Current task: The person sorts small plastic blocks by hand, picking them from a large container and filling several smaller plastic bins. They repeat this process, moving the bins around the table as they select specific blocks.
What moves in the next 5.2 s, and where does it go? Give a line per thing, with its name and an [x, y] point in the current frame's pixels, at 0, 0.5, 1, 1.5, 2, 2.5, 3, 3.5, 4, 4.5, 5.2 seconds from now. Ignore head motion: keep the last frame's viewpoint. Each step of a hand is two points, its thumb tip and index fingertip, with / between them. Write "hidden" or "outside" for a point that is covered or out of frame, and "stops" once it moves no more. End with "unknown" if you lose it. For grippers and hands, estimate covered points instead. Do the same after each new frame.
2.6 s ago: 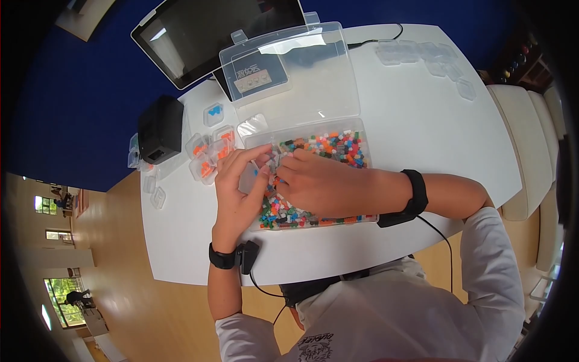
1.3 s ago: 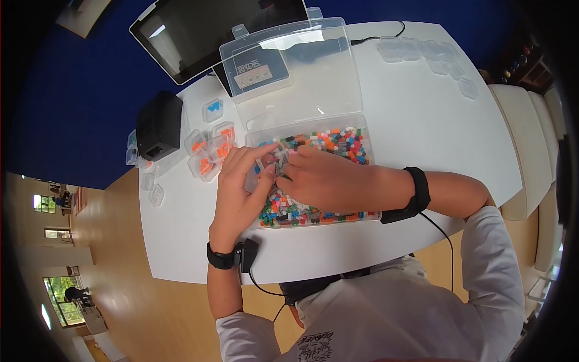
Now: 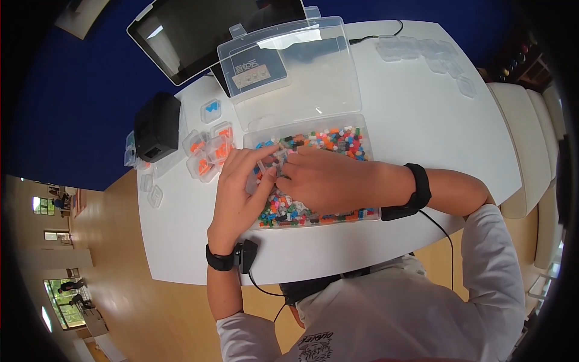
small clear plastic box: [263, 169] [263, 169] [261, 169] [254, 176] [254, 172] [260, 175] [251, 172] [248, 171] [202, 178] [213, 194] [206, 195]
small clear plastic box: [466, 86] [466, 86] [466, 86] [466, 86] [466, 86] [466, 86] [466, 86] [466, 86] [466, 86] [463, 86] [337, 91]
left hand: [271, 171]/[275, 148] [271, 172]/[275, 148] [270, 171]/[275, 147] [269, 174]/[272, 149] [265, 170]/[256, 134] [275, 175]/[257, 140] [269, 172]/[235, 129] [276, 175]/[251, 134] [215, 190]/[191, 165] [215, 208]/[205, 191] [283, 166]/[279, 106]
right hand: [305, 191]/[290, 181] [305, 190]/[294, 183] [304, 182]/[290, 175] [292, 177]/[283, 169] [283, 173]/[262, 154] [282, 169]/[256, 138] [279, 158]/[254, 139] [287, 167]/[272, 163] [348, 101]/[338, 70] [461, 94]/[469, 84] [348, 119]/[338, 71]

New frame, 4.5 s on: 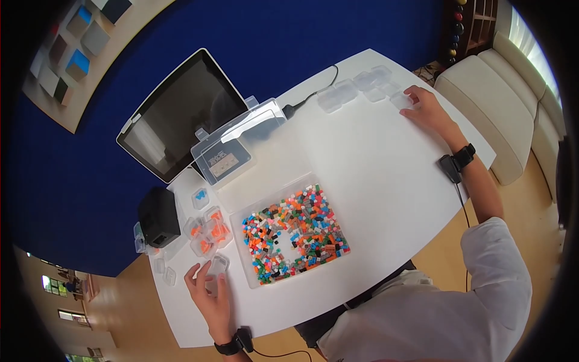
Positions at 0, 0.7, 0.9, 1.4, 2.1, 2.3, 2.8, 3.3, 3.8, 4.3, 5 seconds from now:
small clear plastic box: [403, 100] [272, 174] [222, 237] [217, 255] [216, 257] [215, 257] [215, 259] [236, 267] [206, 236] [237, 236] [245, 237]
left hand: [221, 276]/[210, 265] [250, 236]/[241, 193] [177, 243]/[201, 201] [165, 255]/[204, 221] [171, 252]/[205, 220] [179, 249]/[207, 231] [172, 249]/[207, 228] [173, 259]/[221, 221] [182, 228]/[210, 217] [221, 218]/[242, 219] [219, 224]/[247, 217]
right hand: [404, 108]/[409, 94] [287, 190]/[269, 159] [237, 242]/[212, 226] [230, 248]/[223, 241] [223, 258]/[194, 249] [224, 259]/[194, 250] [235, 256]/[234, 248] [239, 247]/[229, 247] [222, 191]/[225, 185] [282, 213]/[283, 208] [315, 215]/[305, 213]

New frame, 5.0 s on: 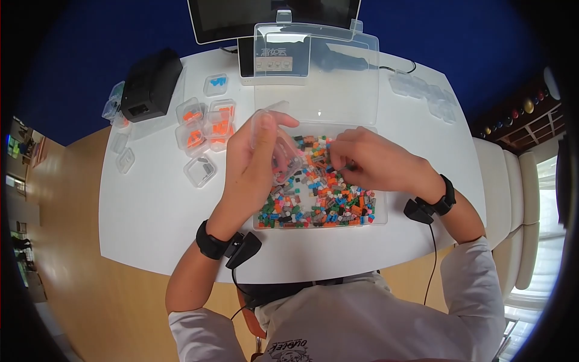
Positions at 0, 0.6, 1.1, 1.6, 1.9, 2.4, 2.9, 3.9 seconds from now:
small clear plastic box: [282, 149] [288, 154] [287, 155] [285, 156] [287, 155] [270, 150] [254, 138] [261, 145]
left hand: [265, 113]/[295, 128] [278, 122]/[304, 136] [274, 123]/[299, 137] [278, 126]/[292, 137] [284, 127]/[292, 138] [247, 114]/[283, 134] [232, 108]/[264, 121] [238, 109]/[269, 124]
right hand: [352, 172]/[345, 164] [321, 165]/[316, 156] [322, 166]/[319, 160] [318, 189]/[312, 180] [324, 172]/[317, 165] [294, 191]/[293, 183] [286, 194]/[282, 186] [332, 207]/[316, 198]

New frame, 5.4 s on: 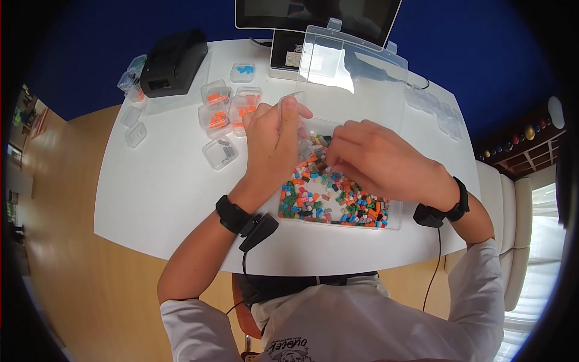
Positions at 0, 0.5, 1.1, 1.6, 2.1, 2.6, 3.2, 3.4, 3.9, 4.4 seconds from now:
small clear plastic box: [302, 136] [296, 131] [306, 134] [295, 126] [213, 182] [213, 150] [196, 162] [224, 154] [230, 147] [256, 150]
left hand: [290, 99]/[306, 118] [278, 91]/[304, 111] [241, 92]/[314, 101] [324, 129]/[315, 100] [226, 190]/[201, 162] [219, 165]/[204, 135] [208, 173]/[189, 145] [220, 172]/[207, 145] [228, 167]/[227, 146] [253, 165]/[253, 144]
right hand: [341, 167]/[341, 161] [328, 160]/[318, 85] [331, 150]/[323, 130] [336, 149]/[325, 111] [414, 157]/[418, 153] [406, 157]/[406, 154] [405, 160]/[408, 158] [404, 160]/[406, 159] [406, 160]/[407, 160] [404, 166]/[406, 168]

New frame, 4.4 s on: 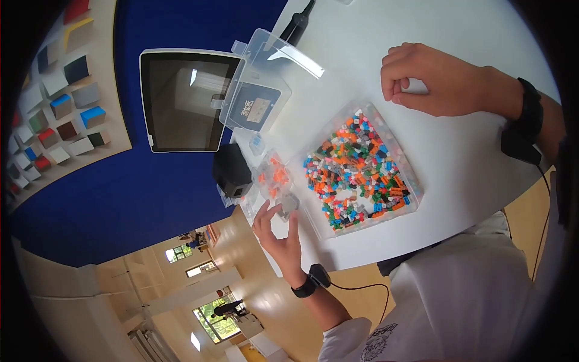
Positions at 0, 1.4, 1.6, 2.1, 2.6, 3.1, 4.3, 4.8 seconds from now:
left hand: [295, 214]/[281, 208] [279, 221]/[268, 210] [285, 224]/[275, 214] [291, 215]/[270, 209] [274, 183]/[268, 180] [277, 169]/[268, 159] [353, 203]/[352, 170] [361, 198]/[357, 170]
right hand: [400, 98]/[403, 100] [287, 192]/[277, 178] [378, 125]/[371, 122] [396, 115]/[394, 115] [399, 109]/[398, 108] [400, 104]/[396, 102] [391, 108]/[363, 97] [384, 105]/[353, 95]

